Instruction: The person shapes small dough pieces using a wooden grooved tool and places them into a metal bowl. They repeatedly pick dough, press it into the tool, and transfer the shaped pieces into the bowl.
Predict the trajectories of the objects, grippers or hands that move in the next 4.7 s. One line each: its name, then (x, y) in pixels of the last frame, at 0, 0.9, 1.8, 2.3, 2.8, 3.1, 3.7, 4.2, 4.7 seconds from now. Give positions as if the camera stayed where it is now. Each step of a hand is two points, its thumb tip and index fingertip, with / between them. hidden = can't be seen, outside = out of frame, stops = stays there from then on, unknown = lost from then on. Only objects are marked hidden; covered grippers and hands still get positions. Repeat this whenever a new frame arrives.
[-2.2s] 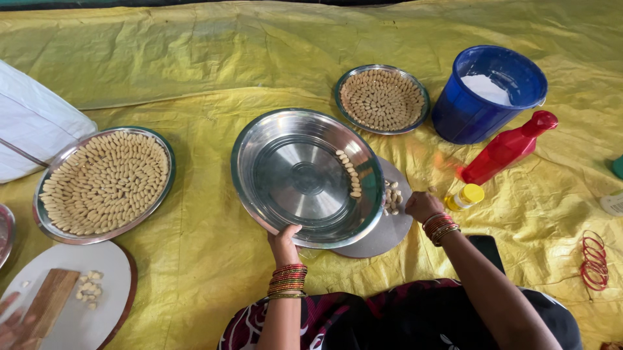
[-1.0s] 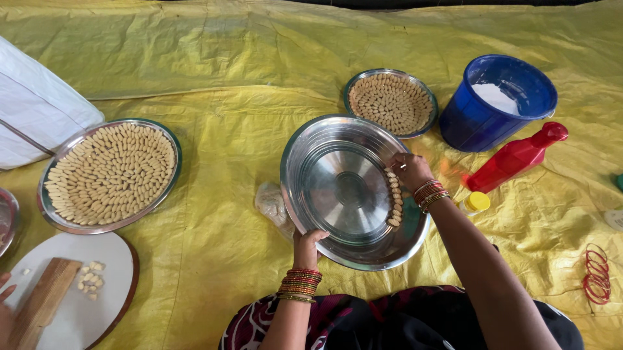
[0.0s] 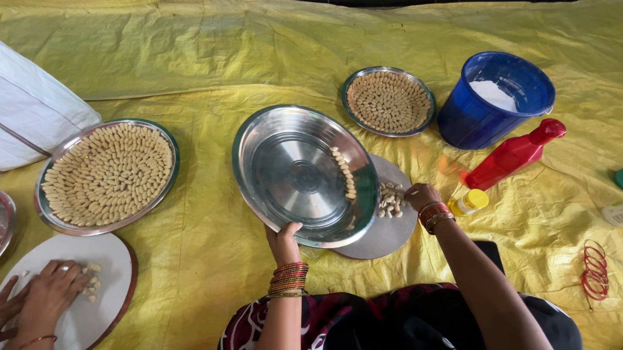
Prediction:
large steel bowl: (306, 176) (322, 178) (317, 175) (303, 173) (305, 175) (313, 177) (314, 178) (303, 175) (302, 176)
small shaped dough piece: hidden hidden hidden hidden (398, 196) (367, 198) (355, 207) hidden hidden
left hand: (296, 225)/(276, 205) (306, 224)/(289, 205) (304, 222)/(284, 204) (295, 222)/(264, 205) (298, 222)/(276, 207) (303, 223)/(283, 205) (305, 224)/(279, 203) (298, 222)/(271, 204) (295, 222)/(270, 206)
right hand: (403, 195)/(407, 196) (381, 194)/(380, 193) (383, 189)/(382, 187) (399, 216)/(403, 211) (404, 196)/(400, 192) (373, 198)/(369, 196) (362, 202)/(360, 204) (391, 199)/(394, 203) (393, 214)/(392, 212)

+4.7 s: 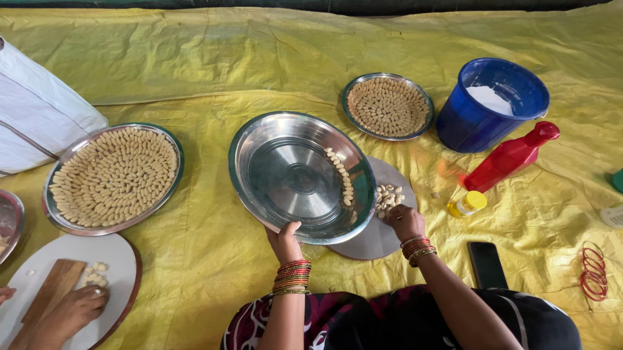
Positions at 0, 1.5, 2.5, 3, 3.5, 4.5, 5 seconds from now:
large steel bowl: (302, 178) (317, 180) (296, 179) (309, 177) (315, 177) (306, 178) (306, 179)
small shaped dough piece: (382, 214) (356, 214) hidden hidden hidden hidden hidden
left hand: (295, 222)/(270, 208) (303, 223)/(277, 204) (291, 223)/(256, 210) (299, 223)/(274, 204) (301, 222)/(279, 202) (297, 223)/(270, 204) (296, 222)/(270, 205)
right hand: (392, 215)/(391, 213) (364, 210)/(360, 205) (380, 215)/(381, 211) (354, 207)/(349, 205) (349, 211)/(347, 216) (396, 200)/(401, 202) (397, 207)/(400, 203)

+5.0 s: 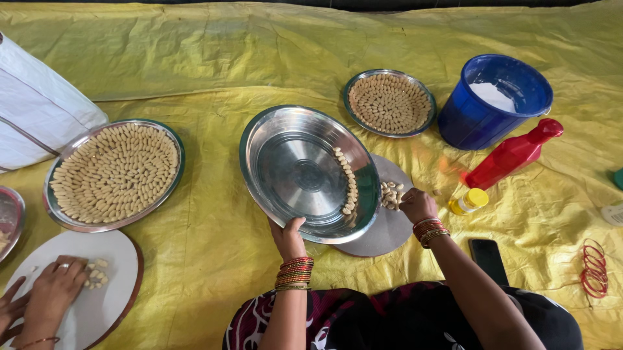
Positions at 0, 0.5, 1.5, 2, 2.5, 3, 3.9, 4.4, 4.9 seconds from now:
right hand: (400, 205)/(403, 200) (400, 203)/(401, 201) (353, 213)/(350, 210) (363, 205)/(359, 204) (397, 201)/(399, 198) (389, 210)/(391, 206) (359, 197)/(354, 189) (342, 209)/(343, 209) (344, 208)/(344, 206)

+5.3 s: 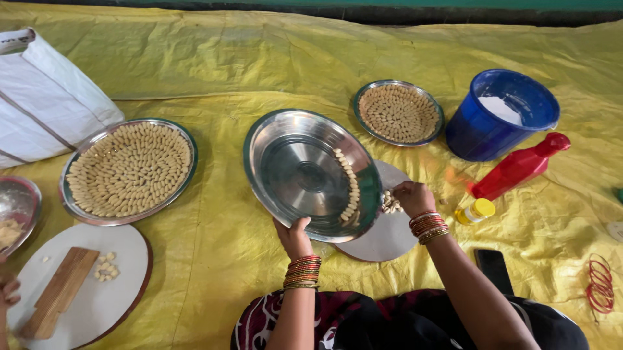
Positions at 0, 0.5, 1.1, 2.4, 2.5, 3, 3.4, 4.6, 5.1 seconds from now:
small shaped dough piece: hidden hidden (392, 217) (384, 227) (391, 221) (348, 213) (342, 216) hidden hidden
right hand: (395, 193)/(395, 191) (395, 217)/(390, 208) (387, 219)/(387, 212) (381, 227)/(383, 223) (384, 222)/(387, 218) (355, 206)/(348, 206) (346, 215)/(339, 212) (397, 217)/(395, 206) (398, 216)/(397, 210)

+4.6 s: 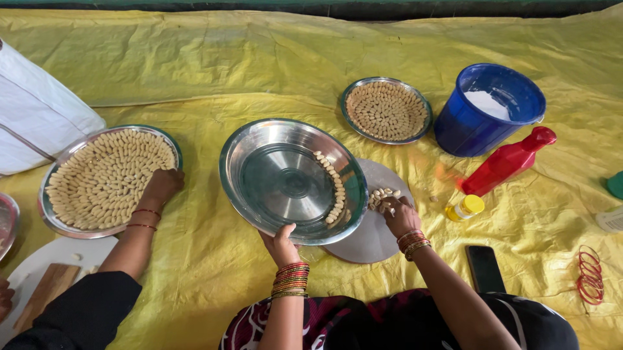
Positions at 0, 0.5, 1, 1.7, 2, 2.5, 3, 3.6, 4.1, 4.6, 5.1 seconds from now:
large steel bowl: (293, 182) (296, 182) (294, 182) (294, 184) (301, 176) (309, 173) (308, 173) (304, 174) (297, 175) stops
small shaped dough piece: (391, 211) (392, 211) (393, 214) (390, 217) (362, 210) (334, 213) (334, 218) hidden hidden hidden hidden
small shaped dough piece: hidden hidden hidden hidden hidden hidden hidden hidden (391, 216) (385, 201) (324, 220)
left hand: (290, 224)/(256, 212) (292, 223)/(255, 209) (291, 225)/(262, 211) (292, 225)/(260, 213) (299, 222)/(267, 208) (304, 223)/(276, 204) (304, 222)/(274, 204) (300, 222)/(269, 206) stops
right hand: (386, 212)/(384, 202) (387, 211)/(386, 206) (389, 217)/(386, 206) (393, 216)/(391, 213) (367, 215)/(362, 209) (337, 213)/(334, 210) (338, 212)/(334, 209) (377, 190)/(372, 186) (385, 217)/(388, 210) (383, 201)/(380, 198) (328, 217)/(323, 213)

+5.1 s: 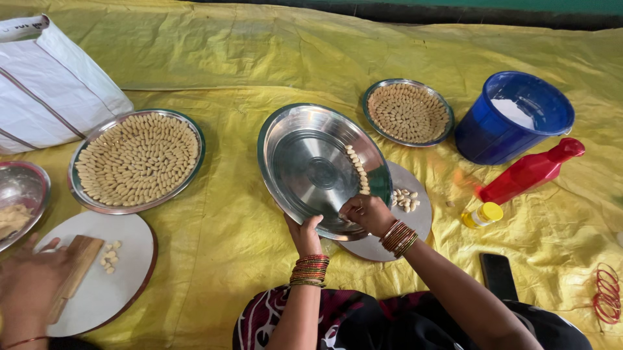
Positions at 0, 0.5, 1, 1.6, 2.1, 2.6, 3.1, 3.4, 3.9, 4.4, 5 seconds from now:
right hand: (348, 214)/(343, 209) (354, 213)/(344, 209) (402, 187)/(398, 181) (394, 212)/(392, 205) (378, 200)/(374, 195) (342, 217)/(339, 215) (347, 217)/(346, 213) (349, 210)/(343, 207) (407, 199)/(404, 194) (400, 213)/(397, 201) (394, 212)/(394, 208)

